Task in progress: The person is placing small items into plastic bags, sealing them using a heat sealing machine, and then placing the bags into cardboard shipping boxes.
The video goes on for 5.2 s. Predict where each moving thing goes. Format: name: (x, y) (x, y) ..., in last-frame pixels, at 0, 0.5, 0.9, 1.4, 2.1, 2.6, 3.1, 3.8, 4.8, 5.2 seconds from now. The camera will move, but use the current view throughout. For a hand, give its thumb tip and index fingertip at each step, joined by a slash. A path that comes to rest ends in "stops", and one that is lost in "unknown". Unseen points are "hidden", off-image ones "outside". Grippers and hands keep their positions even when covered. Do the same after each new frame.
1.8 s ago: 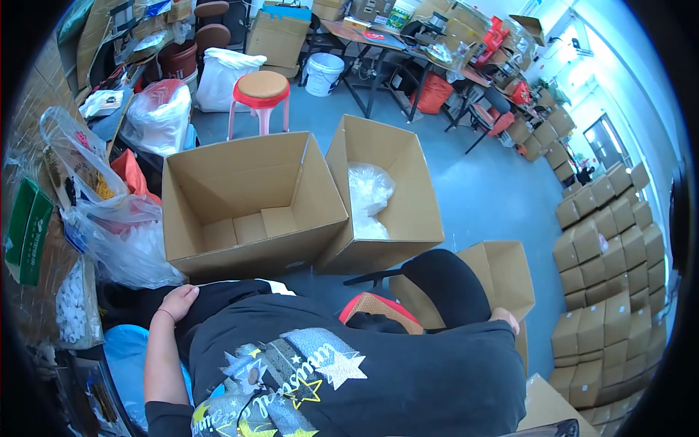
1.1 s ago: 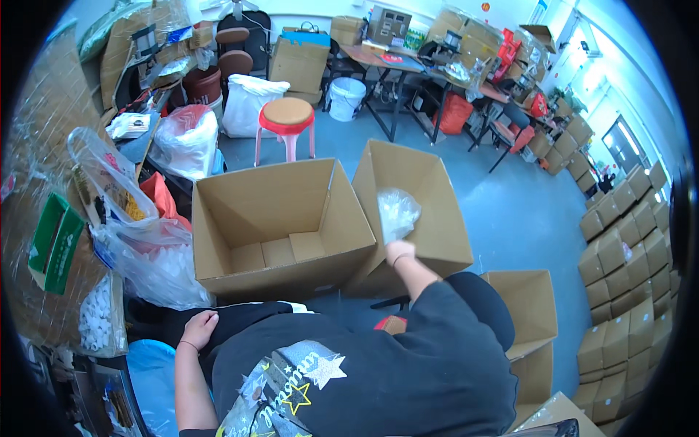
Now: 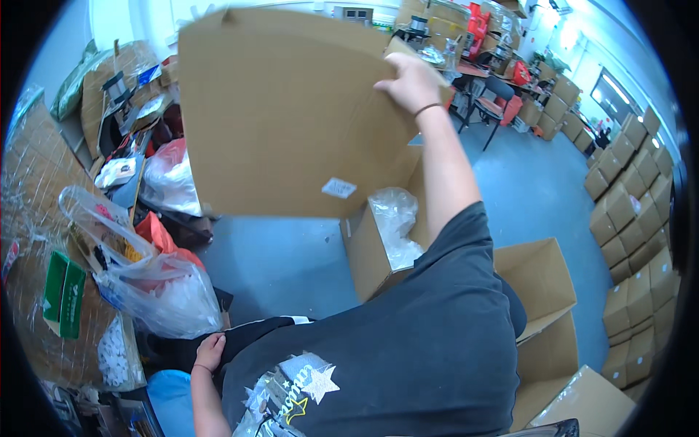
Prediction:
large empty cardboard box: (300, 115) (492, 91) (521, 137) (509, 139) (469, 198) (469, 198) (469, 198) hidden hidden hidden
cardboard box with plastic bags: (384, 229) (384, 229) (384, 229) (384, 229) (384, 229) (346, 228) (347, 244) (272, 276) hidden hidden
left hand: (222, 338)/(223, 336) (222, 338)/(223, 335) (224, 341)/(224, 338) (227, 341)/(226, 337) (228, 345)/(226, 340) (229, 343)/(229, 338) (230, 355)/(224, 345) (240, 415)/(226, 410) outside outside
right hand: (378, 85)/(385, 65) (499, 113)/(513, 115) (528, 133)/(537, 140) (537, 137)/(535, 137) (375, 209)/(392, 211) (357, 255)/(358, 247) (411, 265)/(411, 260) (225, 336)/(216, 332) (122, 355)/(115, 353) (111, 350)/(108, 346)

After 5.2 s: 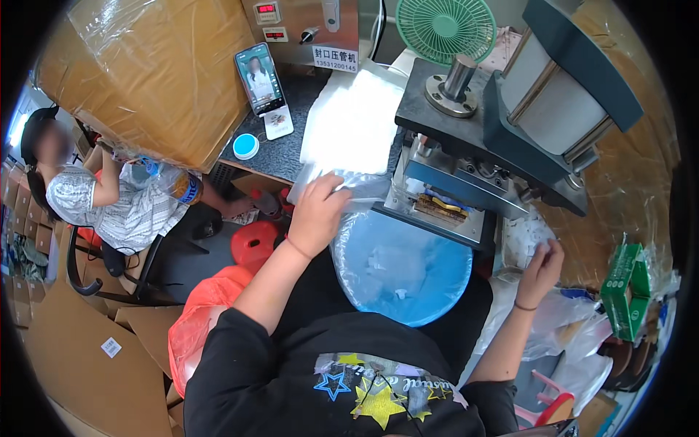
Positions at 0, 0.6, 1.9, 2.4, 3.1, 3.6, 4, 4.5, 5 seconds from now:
clear plastic pouch: (341, 188) (415, 291) (424, 254) hidden hidden hidden hidden hidden hidden
clear plastic pouch: hidden hidden (354, 168) (433, 272) (432, 246) (430, 252) hidden hidden hidden
clear plastic pouch: hidden hidden hidden hidden hidden (353, 189) (440, 272) (435, 260) (428, 249)
white plastic spout: (545, 247) (452, 263) hidden hidden hidden hidden hidden hidden hidden
white plastic spout: hidden hidden (526, 238) (457, 239) (447, 198) hidden hidden hidden hidden
white plastic spout: hidden hidden hidden hidden hidden hidden (457, 233) (453, 213) hidden
left hand: (344, 204)/(349, 192) (412, 283)/(414, 288) (353, 210)/(356, 183) (414, 276)/(412, 282) (424, 244)/(426, 243) (353, 205)/(358, 190) (415, 272)/(413, 277) (426, 269)/(434, 267) (364, 180)/(358, 154)
right hand: (541, 247)/(545, 241) (455, 263)/(456, 252) (521, 250)/(525, 236) (467, 247)/(466, 237) (513, 256)/(515, 250) (518, 254)/(520, 250) (461, 240)/(466, 234) (514, 245)/(519, 228) (522, 241)/(529, 231)

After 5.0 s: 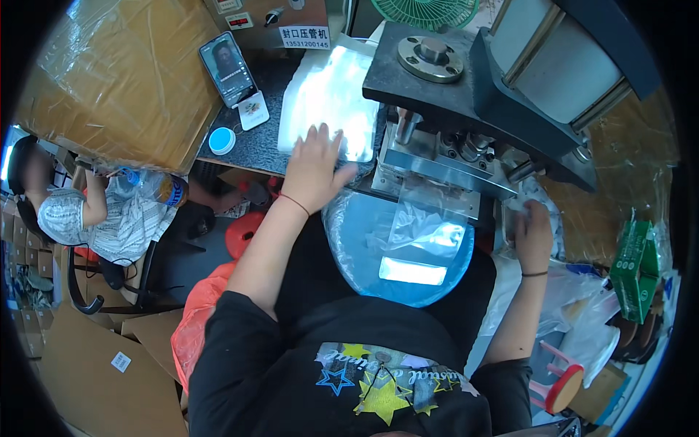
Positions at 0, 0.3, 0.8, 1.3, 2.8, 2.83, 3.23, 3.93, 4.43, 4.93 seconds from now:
clear plastic pouch: hidden (371, 190) (442, 281) (436, 284) hidden hidden hidden hidden hidden hidden
clear plastic pouch: hidden hidden hidden hidden (430, 249) (433, 253) (425, 245) (426, 234) hidden hidden
clear plastic pouch: hidden hidden hidden hidden hidden hidden hidden (333, 163) (430, 254) (424, 247)
white plastic spout: hidden hidden (478, 253) (463, 243) hidden hidden hidden hidden hidden hidden
white plastic spout: hidden hidden hidden hidden (458, 216) (462, 218) (445, 195) hidden hidden hidden
white plastic spout: hidden hidden hidden hidden hidden hidden hidden (536, 229) (458, 224) (443, 198)
left hand: (348, 162)/(340, 135) (344, 201)/(349, 196) (422, 273)/(428, 277) (421, 288)/(429, 282) (410, 257)/(412, 261) (412, 259)/(416, 265) (420, 252)/(424, 249) (341, 193)/(348, 173) (417, 259)/(422, 261) (414, 250)/(419, 242)
right hand: (524, 215)/(530, 204) (516, 227)/(516, 221) (484, 248)/(482, 243) (491, 230)/(490, 215) (470, 218)/(465, 214) (472, 218)/(467, 215) (519, 214)/(523, 203) (529, 228)/(540, 218) (470, 226)/(467, 223) (519, 221)/(525, 207)

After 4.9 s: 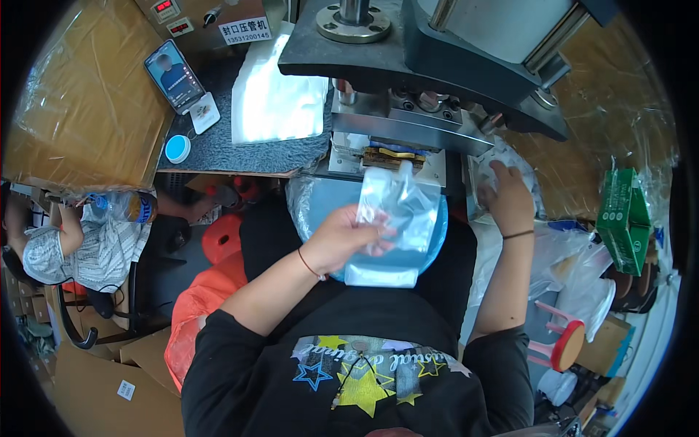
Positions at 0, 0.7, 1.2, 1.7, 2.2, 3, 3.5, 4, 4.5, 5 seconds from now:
clear plastic pouch: hidden (296, 145) (394, 230) (397, 218) (393, 215) hidden hidden hidden hidden hidden
clear plastic pouch: hidden hidden hidden hidden (295, 140) (411, 257) (389, 217) (389, 217) hidden hidden
clear plastic pouch: hidden hidden hidden hidden hidden hidden hidden (331, 178) (406, 258) (392, 214)
white plastic spout: hidden (506, 177) (408, 184) (405, 158) hidden hidden hidden hidden hidden hidden
white plastic spout: hidden hidden hidden hidden hidden hidden hidden (469, 189) (426, 215) hidden
left hand: (383, 229)/(388, 220) (311, 177)/(309, 148) (374, 239)/(378, 242) (388, 225)/(397, 216) (299, 162)/(295, 137) (397, 259)/(405, 258) (336, 162)/(326, 145) (313, 198)/(314, 190) (396, 254)/(404, 259) (372, 183)/(368, 178)
right hand: (491, 184)/(496, 168) (500, 182)/(509, 174) (416, 190)/(421, 182) (492, 193)/(496, 182) (497, 186)/(498, 172) (441, 199)/(433, 188) (485, 179)/(483, 162) (475, 190)/(473, 182) (433, 203)/(426, 203) (484, 182)/(488, 171)

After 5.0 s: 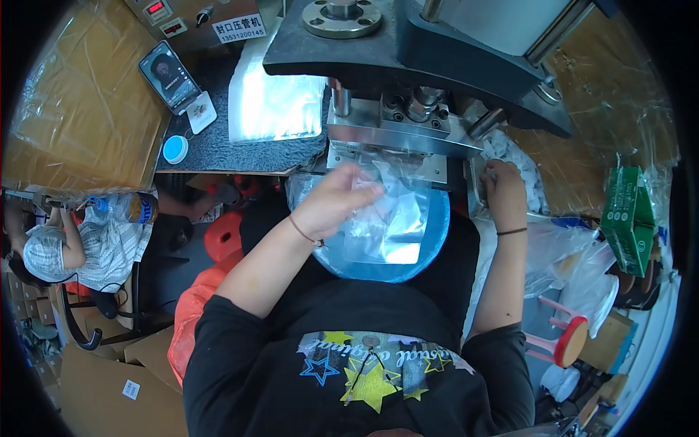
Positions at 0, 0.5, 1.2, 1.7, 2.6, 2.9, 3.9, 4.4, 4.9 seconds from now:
clear plastic pouch: hidden (307, 167) (408, 245) (387, 210) hidden hidden hidden hidden hidden
clear plastic pouch: hidden hidden hidden hidden (398, 241) (391, 207) hidden hidden hidden
clear plastic pouch: hidden hidden hidden hidden hidden hidden (381, 215) (401, 232) (390, 204)
white plastic spout: hidden (469, 188) (424, 191) hidden hidden hidden hidden hidden hidden
white plastic spout: hidden hidden hidden hidden (422, 198) (403, 151) hidden hidden hidden
left hand: (370, 178)/(366, 173) (295, 184)/(299, 173) (400, 248)/(409, 253) (327, 144)/(315, 132) (387, 239)/(396, 244) (387, 213)/(395, 210) (356, 219)/(356, 222) (394, 236)/(404, 231) (305, 136)/(298, 110)
right hand: (486, 176)/(491, 165) (475, 188)/(475, 182) (466, 177)/(463, 162) (485, 171)/(488, 158) (428, 195)/(422, 189) (490, 172)/(489, 161) (414, 189)/(417, 185) (490, 175)/(494, 162) (490, 175)/(489, 165)

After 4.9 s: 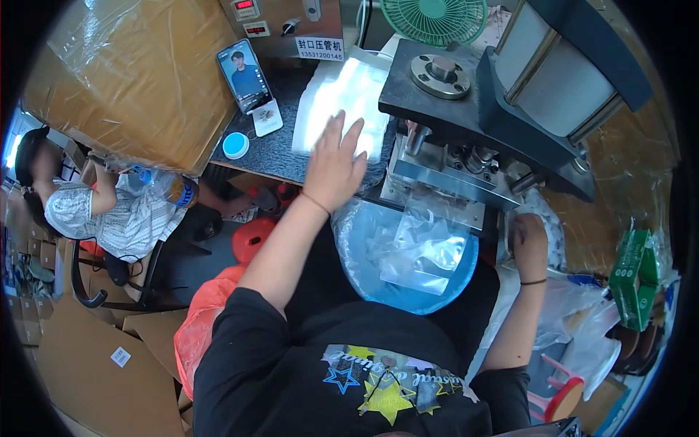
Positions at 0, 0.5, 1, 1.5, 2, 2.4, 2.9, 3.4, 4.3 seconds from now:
clear plastic pouch: hidden (407, 230) (430, 266) (424, 274) (416, 249) (411, 234) (406, 250) (406, 250) hidden
clear plastic pouch: hidden hidden hidden hidden hidden hidden hidden (343, 178) (448, 278)
white plastic spout: hidden (519, 217) (476, 242) (454, 228) hidden hidden hidden hidden hidden
white plastic spout: hidden hidden hidden hidden hidden (539, 247) (461, 265) (403, 274) (480, 254)
left hand: (364, 164)/(363, 138) (384, 236)/(384, 233) (411, 273)/(411, 275) (422, 277)/(430, 271) (417, 227)/(431, 222) (418, 229)/(429, 222) (362, 174)/(359, 145) (339, 193)/(343, 186) (433, 291)/(433, 296)
right hand: (519, 228)/(519, 219) (519, 220)/(525, 209) (484, 244)/(484, 236) (516, 233)/(518, 220) (510, 246)/(510, 244) (529, 251)/(538, 235) (417, 278)/(408, 273) (400, 270)/(400, 263) (477, 255)/(484, 249)

